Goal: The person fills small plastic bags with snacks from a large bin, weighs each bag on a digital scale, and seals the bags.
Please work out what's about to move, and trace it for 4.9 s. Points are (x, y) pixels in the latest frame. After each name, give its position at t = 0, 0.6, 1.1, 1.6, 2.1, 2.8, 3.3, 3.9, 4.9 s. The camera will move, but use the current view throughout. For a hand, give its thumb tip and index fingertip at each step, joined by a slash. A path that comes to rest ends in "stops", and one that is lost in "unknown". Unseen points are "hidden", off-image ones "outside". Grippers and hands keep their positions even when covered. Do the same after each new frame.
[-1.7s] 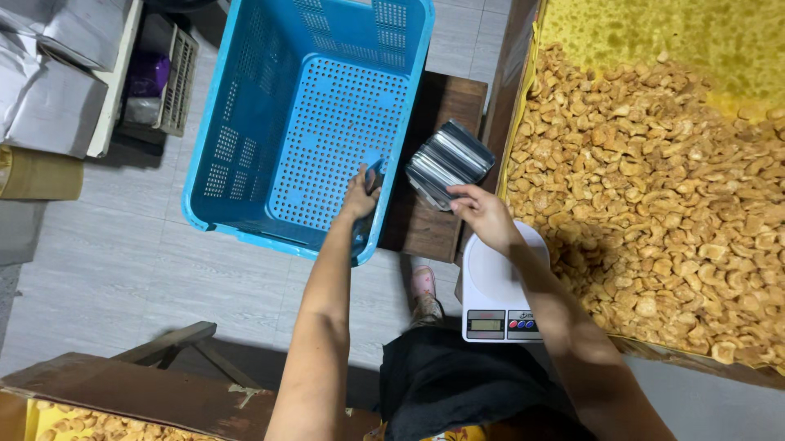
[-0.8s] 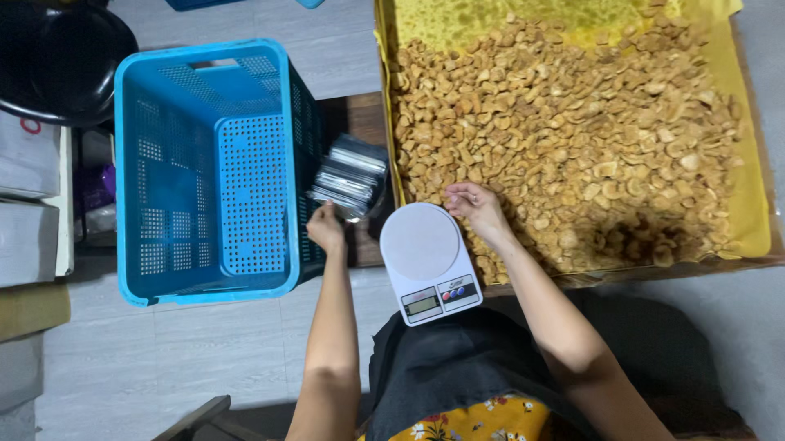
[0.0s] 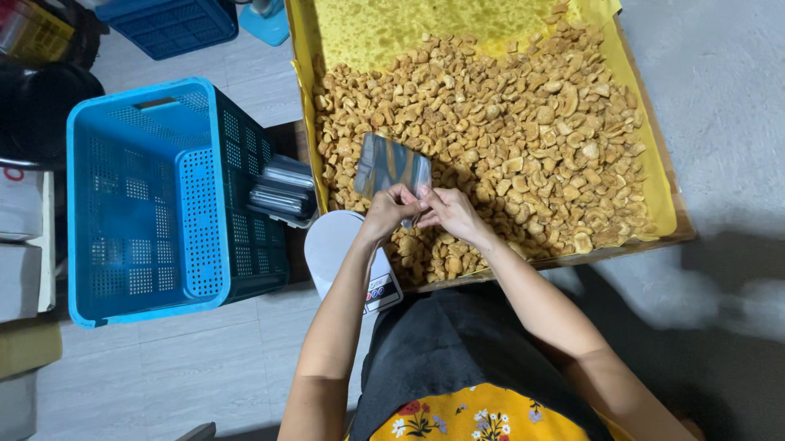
clear and silver plastic pouch: (392, 172) (417, 149) (400, 155) (409, 151) (410, 147) (412, 157) (411, 160) (424, 156) (396, 154)
left hand: (423, 202)/(410, 206) (417, 184)/(422, 175) (403, 187)/(418, 163) (398, 184)/(386, 150) (391, 185)/(362, 156) (359, 164)/(355, 160) (371, 162)/(369, 168) (376, 164)/(383, 171) (378, 171)/(393, 128)
right hand: (426, 190)/(418, 201) (430, 177)/(429, 179) (429, 171)/(428, 175) (422, 153)/(421, 156) (415, 162)/(416, 164) (465, 153)/(462, 158) (455, 159)/(447, 159) (459, 147)/(451, 152) (448, 105)/(471, 66)

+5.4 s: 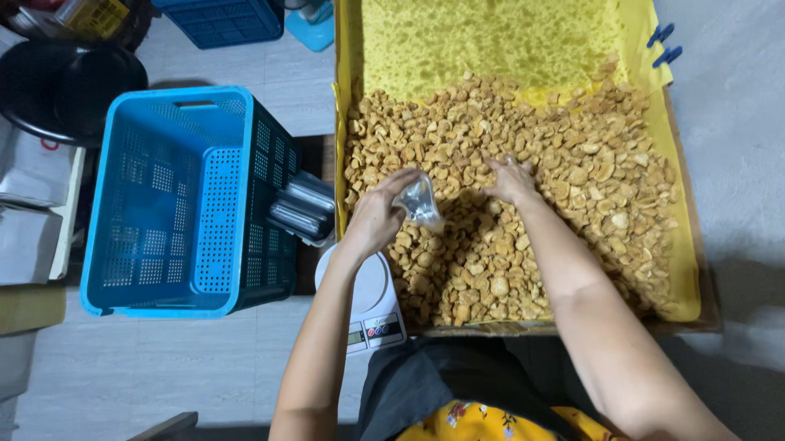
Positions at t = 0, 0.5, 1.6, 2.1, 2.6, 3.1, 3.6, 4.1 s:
clear and silver plastic pouch: (418, 201) (443, 206) (414, 211) (357, 201) (352, 203) (430, 226) (437, 212) (407, 237)
handful of golden snacks: hidden hidden hidden hidden (424, 226) (462, 202) (435, 208) hidden
left hand: (397, 215)/(420, 177) (435, 216)/(437, 176) (397, 232)/(401, 178) (346, 216)/(339, 169) (338, 224)/(333, 169) (424, 240)/(418, 186) (437, 230)/(416, 178) (413, 247)/(409, 216)
right hand: (478, 197)/(487, 161) (495, 166)/(497, 134) (480, 200)/(474, 185) (375, 252)/(372, 216) (434, 242)/(403, 220) (489, 169)/(470, 173) (436, 180)/(443, 148) (477, 211)/(480, 197)

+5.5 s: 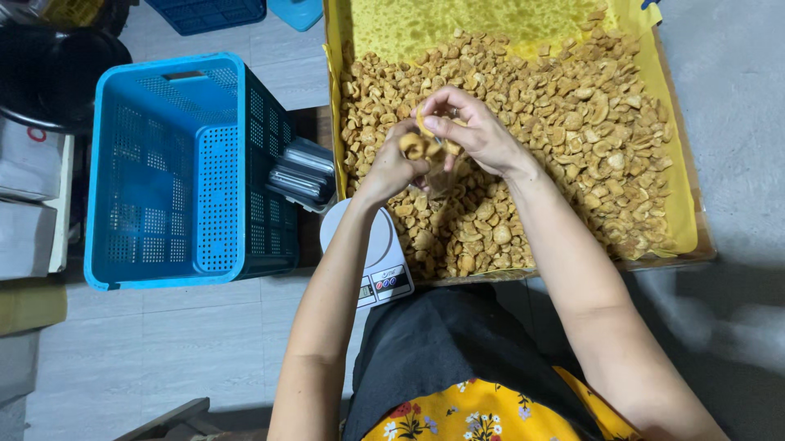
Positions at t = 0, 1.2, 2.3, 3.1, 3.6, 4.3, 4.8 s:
clear and silver plastic pouch: (435, 162) (405, 158) (411, 170) (412, 168) (422, 170) (363, 189) (359, 211)
left hand: (426, 168)/(417, 123) (390, 174)/(396, 125) (396, 173)/(410, 129) (393, 178)/(404, 137) (401, 173)/(417, 134) (339, 205)/(340, 160) (338, 219)/(322, 187)
right hand: (426, 123)/(423, 114) (457, 218)/(460, 209) (460, 238)/(463, 231) (466, 207)/(460, 202) (457, 142)/(441, 118) (466, 200)/(458, 193) (427, 209)/(418, 196)

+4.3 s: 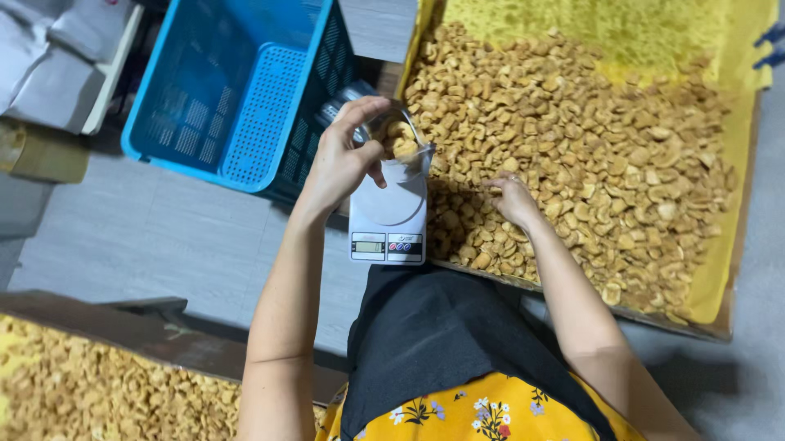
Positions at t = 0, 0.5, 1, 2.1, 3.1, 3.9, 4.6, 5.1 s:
clear and silver plastic pouch: (402, 145) (390, 169) (385, 177) (399, 127) (424, 232) (416, 233) (403, 234) (350, 237)
left hand: (375, 153)/(390, 110) (368, 169)/(363, 134) (378, 170)/(364, 129) (371, 70)/(356, 79) (421, 172)/(406, 170) (433, 160)/(422, 152) (363, 195)/(352, 182) (330, 176)/(338, 150)
right hand: (490, 201)/(485, 192) (450, 197)/(446, 182) (459, 185)/(457, 174) (450, 183)/(428, 196) (446, 156)/(437, 168) (436, 158)/(429, 154) (420, 161)/(414, 155) (362, 170)/(362, 171)

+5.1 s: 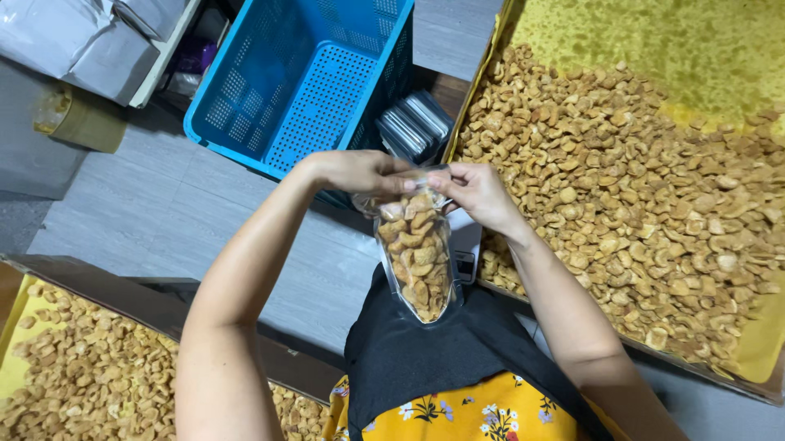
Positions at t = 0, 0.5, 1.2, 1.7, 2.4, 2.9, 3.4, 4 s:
clear and silver plastic pouch: (415, 249) (323, 72) (365, 128) (357, 112) hidden hidden hidden hidden
clear and silver plastic pouch: hidden hidden hidden hidden hidden (397, 139) (393, 141) (512, 165)
left hand: (417, 188)/(419, 161) (298, 48)/(307, 32) (372, 116)/(371, 116) (370, 112)/(359, 100) (397, 143)/(390, 147) (389, 136)/(394, 148) (388, 134)/(392, 138) (517, 200)/(504, 198)
right hand: (434, 183)/(432, 184) (487, 143)/(481, 139) (509, 226)/(513, 220) (512, 225)/(510, 244) (526, 238)/(525, 243) (542, 247)/(542, 248) (522, 212)/(520, 207) (526, 188)/(512, 202)

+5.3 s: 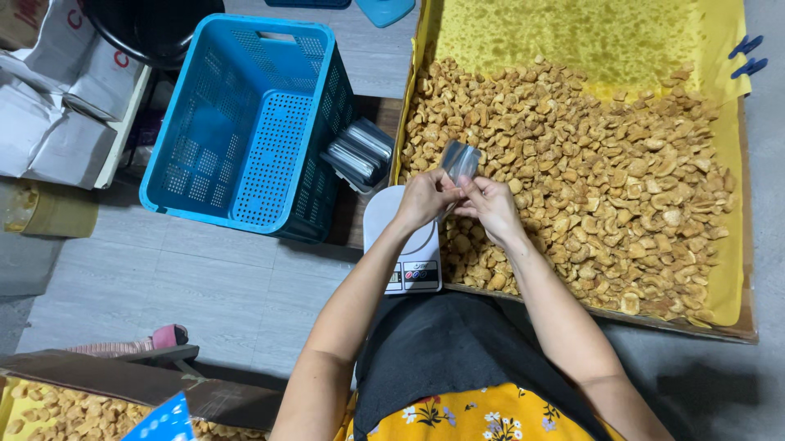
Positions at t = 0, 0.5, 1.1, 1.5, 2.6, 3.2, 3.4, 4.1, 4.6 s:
clear and silver plastic pouch: (457, 169) (482, 170) (496, 159) (482, 149) (473, 158) (487, 151) (504, 150) (469, 159) (469, 137)
left hand: (460, 190)/(446, 194) (461, 183)/(468, 162) (469, 184)/(476, 171) (455, 179)/(461, 139) (407, 147)/(401, 153) (418, 140)/(419, 153) (421, 138)/(422, 152) (384, 188)/(380, 178) (450, 154)/(468, 136)
right hand: (463, 179)/(453, 187) (477, 171)/(472, 176) (479, 175)/(482, 197) (487, 143)/(486, 154) (524, 164)/(521, 160) (542, 159)/(535, 162) (557, 158)/(555, 156) (508, 171)/(503, 173) (492, 147)/(481, 139)

